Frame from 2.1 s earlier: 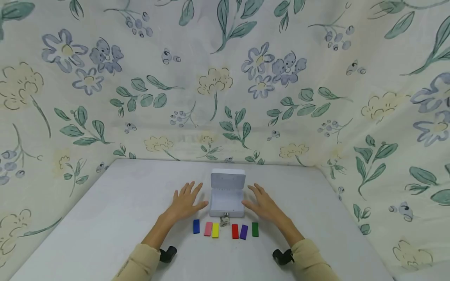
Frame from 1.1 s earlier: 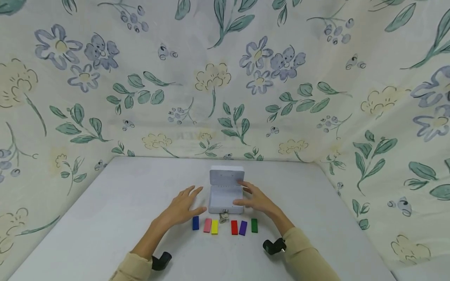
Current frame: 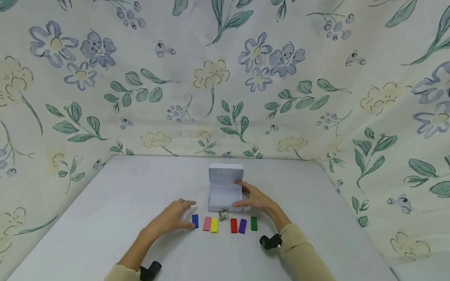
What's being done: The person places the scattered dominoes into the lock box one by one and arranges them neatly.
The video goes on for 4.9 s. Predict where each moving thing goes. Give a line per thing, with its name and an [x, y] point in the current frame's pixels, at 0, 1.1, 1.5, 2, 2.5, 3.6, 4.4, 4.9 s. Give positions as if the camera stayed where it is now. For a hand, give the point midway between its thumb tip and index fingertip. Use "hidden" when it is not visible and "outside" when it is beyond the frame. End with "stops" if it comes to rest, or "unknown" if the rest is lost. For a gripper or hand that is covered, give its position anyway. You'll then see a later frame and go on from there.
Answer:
blue domino: [195, 221] [195, 221] [195, 219] [196, 220] [195, 219] [206, 201] [216, 198] [222, 196]
left hand: [191, 216] [191, 222] [191, 221] [192, 221] [191, 220] [202, 202] [212, 199] [217, 197]

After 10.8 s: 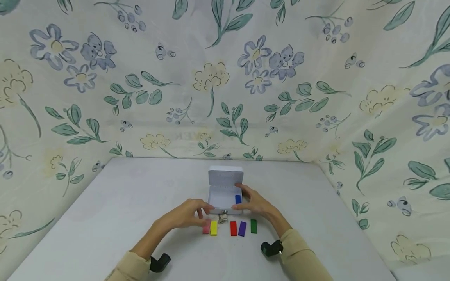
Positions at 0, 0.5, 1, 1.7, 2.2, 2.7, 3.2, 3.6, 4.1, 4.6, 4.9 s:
pink domino: [207, 226] [207, 226] [207, 226] [207, 226] [207, 226] [208, 224] [207, 220] [209, 216] [212, 210] [218, 205] [220, 202]
left hand: [207, 217] [204, 225] [203, 227] [202, 226] [203, 227] [203, 225] [203, 222] [205, 218] [208, 212] [213, 207] [216, 204]

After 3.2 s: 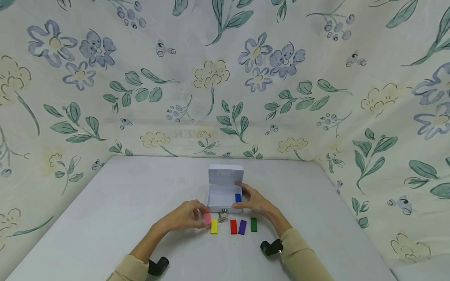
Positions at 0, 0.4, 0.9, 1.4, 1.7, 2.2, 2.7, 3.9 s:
pink domino: [207, 219] [209, 215] [212, 209] [218, 204] [220, 201] [225, 199] [227, 198] [232, 198]
left hand: [203, 221] [205, 217] [208, 211] [214, 206] [216, 203] [219, 200] [222, 199] [226, 198]

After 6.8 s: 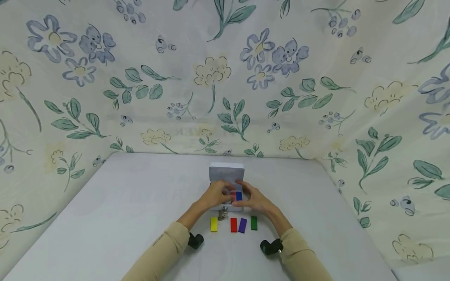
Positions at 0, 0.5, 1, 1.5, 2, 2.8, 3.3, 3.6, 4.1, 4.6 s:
left hand: [230, 194] [224, 193] [214, 201] [208, 214] [209, 223] [209, 227] [210, 226] [210, 226] [210, 225] [212, 218]

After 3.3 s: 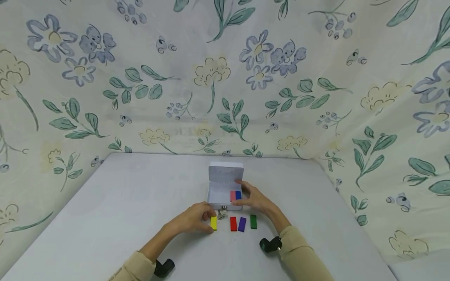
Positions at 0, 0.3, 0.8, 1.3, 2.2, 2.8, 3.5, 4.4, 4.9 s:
yellow domino: [214, 223] [214, 223] [213, 221] [215, 214] [218, 204] [222, 194] [223, 194] [228, 196] [229, 197]
left hand: [210, 225] [210, 225] [210, 224] [212, 216] [214, 207] [218, 196] [219, 195] [224, 198] [224, 198]

